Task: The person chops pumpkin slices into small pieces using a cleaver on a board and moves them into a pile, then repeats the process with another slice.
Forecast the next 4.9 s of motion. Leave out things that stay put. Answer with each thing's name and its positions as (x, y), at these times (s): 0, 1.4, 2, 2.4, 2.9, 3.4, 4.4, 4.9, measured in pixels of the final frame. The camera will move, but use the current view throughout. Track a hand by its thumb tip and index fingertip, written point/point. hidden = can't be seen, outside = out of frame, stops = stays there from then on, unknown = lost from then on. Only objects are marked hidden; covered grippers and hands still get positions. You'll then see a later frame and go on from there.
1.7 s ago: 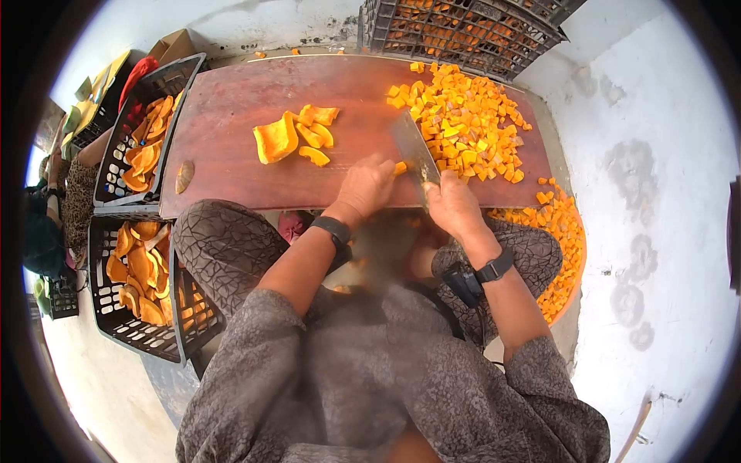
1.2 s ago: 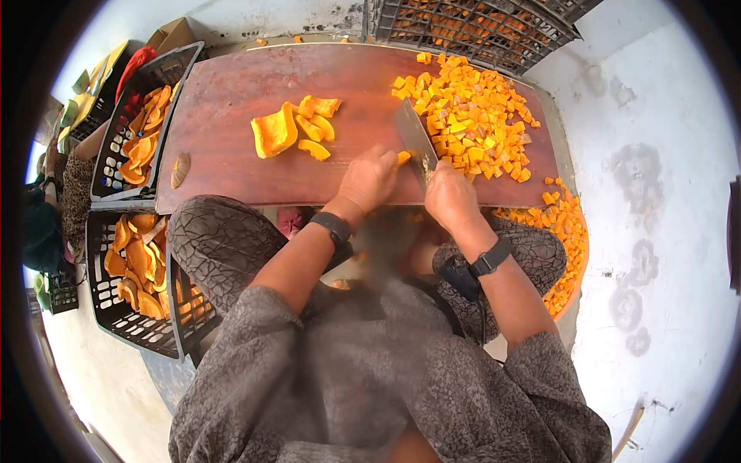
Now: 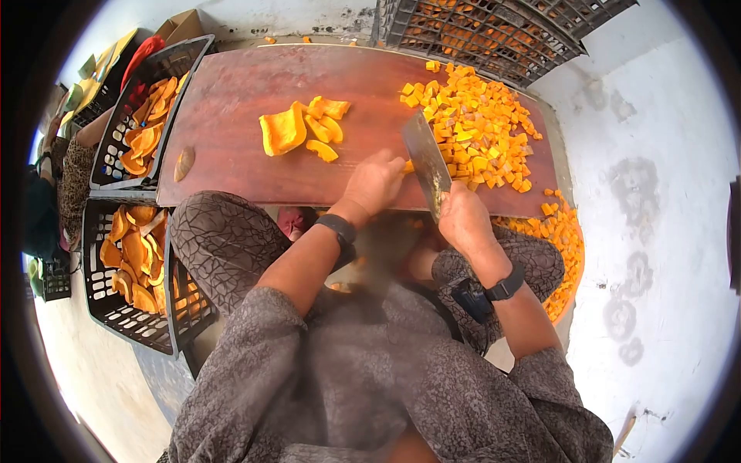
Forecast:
steel cleaver: (427, 157) (442, 150) (445, 154) (443, 155) (429, 154) (423, 141) (424, 148) (440, 136)
curved pumpkin strip: (322, 149) hidden hidden hidden (411, 174) (412, 168) stops
left hand: (399, 175)/(401, 168) (327, 160)/(335, 153) (386, 173)/(394, 164) (390, 177)/(401, 162) (405, 179)/(405, 171) (404, 175)/(405, 170) (398, 170)/(403, 161) (403, 171)/(405, 167)
right hand: (442, 195)/(450, 197) (452, 182)/(459, 183) (456, 190)/(462, 192) (453, 191)/(461, 192) (445, 194)/(454, 196) (436, 183)/(441, 181) (439, 192)/(441, 189) (452, 177)/(456, 176)

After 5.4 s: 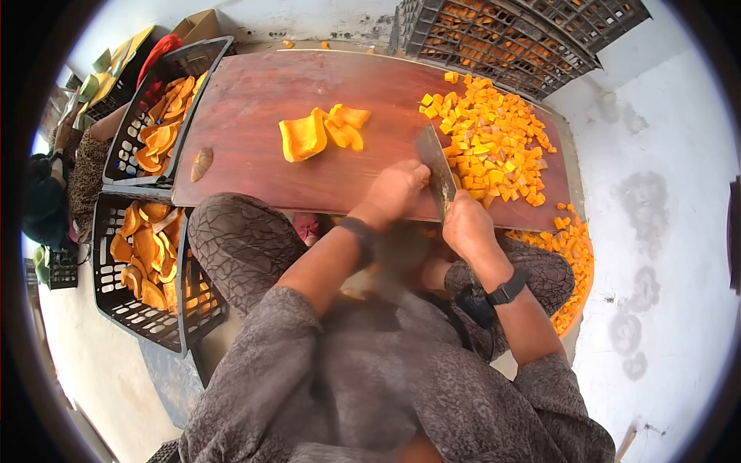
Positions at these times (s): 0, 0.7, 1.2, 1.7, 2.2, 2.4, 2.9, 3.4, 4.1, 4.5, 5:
steel cleaver: (437, 164) (433, 163) (437, 153) (434, 144) (461, 153) (457, 145) (448, 165) (458, 164) (450, 161) (442, 170) (451, 148)
pumpkin strip: (353, 138) (353, 138) (353, 138) (353, 138) (353, 138) (353, 138) (378, 148) (405, 160) (423, 178) (424, 182) (426, 183)
left hand: (426, 190)/(422, 181) (421, 182)/(421, 180) (423, 179)/(424, 169) (423, 180)/(422, 174) (422, 176)/(424, 169) (424, 170)/(426, 157) (371, 149)/(365, 141) (401, 173)/(404, 164) (411, 181)/(415, 173) (413, 186)/(422, 176) (412, 190)/(422, 180)
right hand: (450, 210)/(453, 207) (447, 209)/(451, 204) (448, 193)/(450, 191) (444, 183)/(447, 181) (469, 182)/(470, 186) (466, 182)/(470, 186) (462, 200)/(466, 197) (470, 199)/(475, 198) (466, 202)/(471, 200) (457, 209)/(464, 210) (461, 184)/(467, 184)

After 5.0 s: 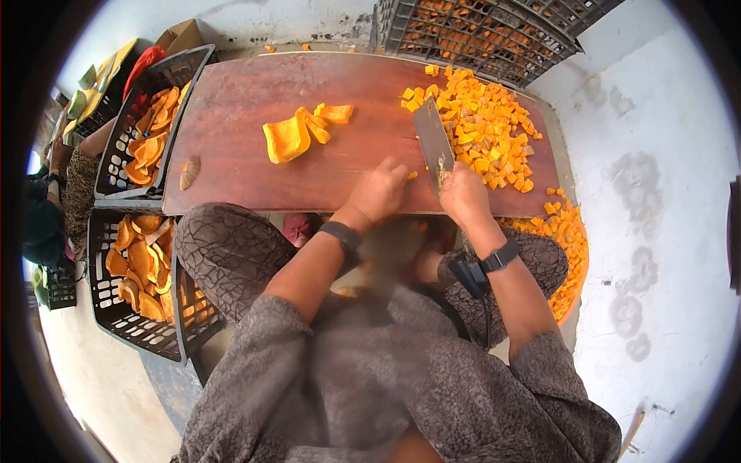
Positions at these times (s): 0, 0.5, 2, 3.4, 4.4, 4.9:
steel cleaver: (433, 139) (417, 156) (437, 157) (411, 150) (418, 165) (416, 160)
pumpkin strip: (317, 131) (317, 131) (355, 133) (403, 171) hidden hidden
left hand: (397, 183)/(407, 173) (403, 183)/(404, 175) (352, 156)/(354, 142) (391, 178)/(396, 171) (401, 182)/(400, 180) (398, 184)/(402, 179)
right hand: (445, 173)/(452, 174) (434, 193)/(440, 193) (454, 188)/(459, 190) (428, 195)/(433, 189) (436, 198)/(442, 199) (433, 206)/(436, 202)

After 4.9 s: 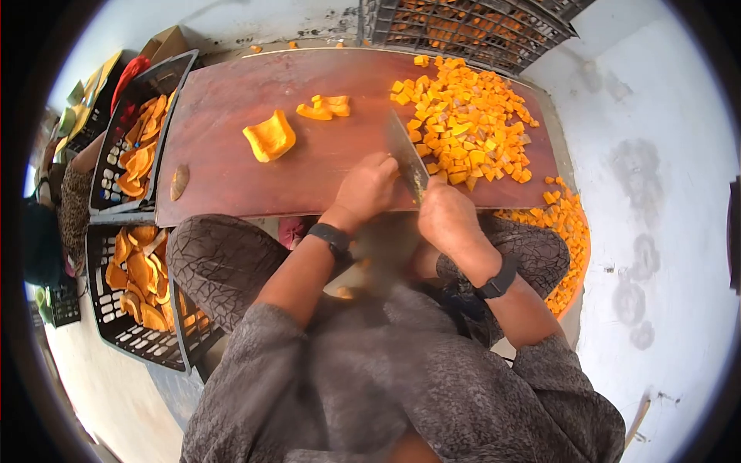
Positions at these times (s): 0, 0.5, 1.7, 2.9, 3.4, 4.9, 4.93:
steel cleaver: (406, 153) (412, 113) (446, 104) (424, 126) (408, 142) (424, 144) (424, 144)
pumpkin strip: (313, 113) (313, 113) (344, 117) (405, 165) hidden hidden hidden
short pumpkin strip: (335, 110) (335, 110) (335, 110) (335, 110) (335, 110) (388, 152) (392, 155)
left hand: (390, 177)/(394, 172) (388, 171)/(394, 160) (335, 128)/(333, 118) (396, 174)/(397, 169) (395, 175)/(402, 164) (378, 161)/(380, 147) (380, 164)/(383, 150)
right hand: (427, 200)/(430, 195) (427, 146)/(432, 146) (467, 128)/(475, 128) (438, 161)/(444, 158) (429, 182)/(437, 182) (442, 181)/(448, 182) (442, 181)/(449, 181)

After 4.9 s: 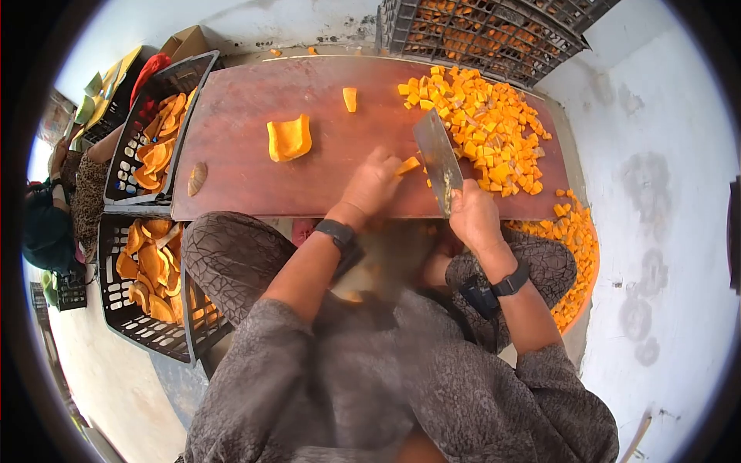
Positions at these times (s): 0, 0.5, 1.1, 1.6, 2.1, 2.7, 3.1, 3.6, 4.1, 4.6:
steel cleaver: (438, 157) (427, 159) (429, 140) (422, 162) (420, 130) (418, 173) (452, 156) (443, 155) (425, 153) (423, 142)
short pumpkin wedge: (350, 100) (350, 100) (350, 100) (350, 100) (350, 100) (350, 94) (381, 114) (418, 171) (414, 171) (414, 176)
left hand: (395, 175)/(398, 162) (397, 184)/(403, 173) (399, 187)/(404, 183) (400, 186)/(408, 177) (398, 192)/(404, 181) (360, 118)/(363, 97) (375, 136)/(380, 127) (403, 182)/(410, 170) (402, 186)/(409, 177) (401, 182)/(404, 179)
right hand: (454, 194)/(461, 194) (447, 198)/(456, 197) (439, 167)/(445, 165) (444, 197)/(451, 197) (434, 166)/(440, 165) (439, 206)/(447, 206) (465, 186)/(474, 188) (460, 192)/(468, 191) (440, 191)/(447, 191) (437, 176)/(443, 175)

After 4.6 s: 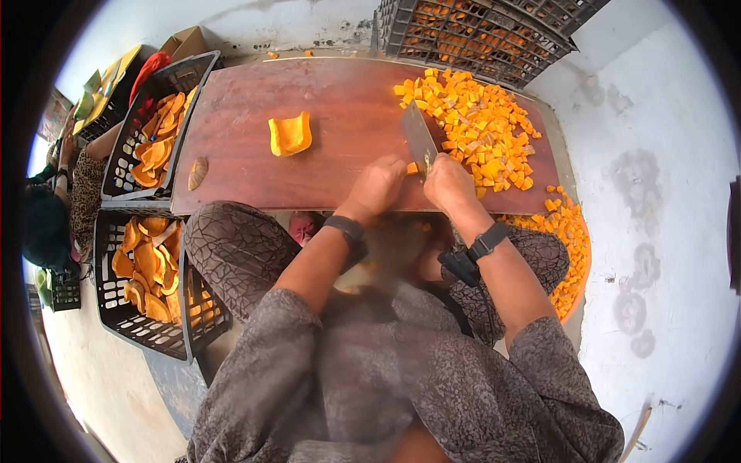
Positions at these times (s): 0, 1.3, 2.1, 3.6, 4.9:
steel cleaver: (419, 138) (415, 138) (424, 146) (453, 142) (453, 147)
large square pumpkin slice: (289, 134) (289, 134) (289, 134) (292, 133) (371, 162)
left hand: (398, 176)/(401, 173) (397, 179)/(398, 175) (402, 177)/(406, 170) (278, 136)/(255, 132) (348, 148)/(343, 141)
right hand: (432, 170)/(438, 169) (430, 181)/(432, 174) (440, 182)/(450, 183) (463, 168)/(470, 173) (458, 179)/(465, 180)

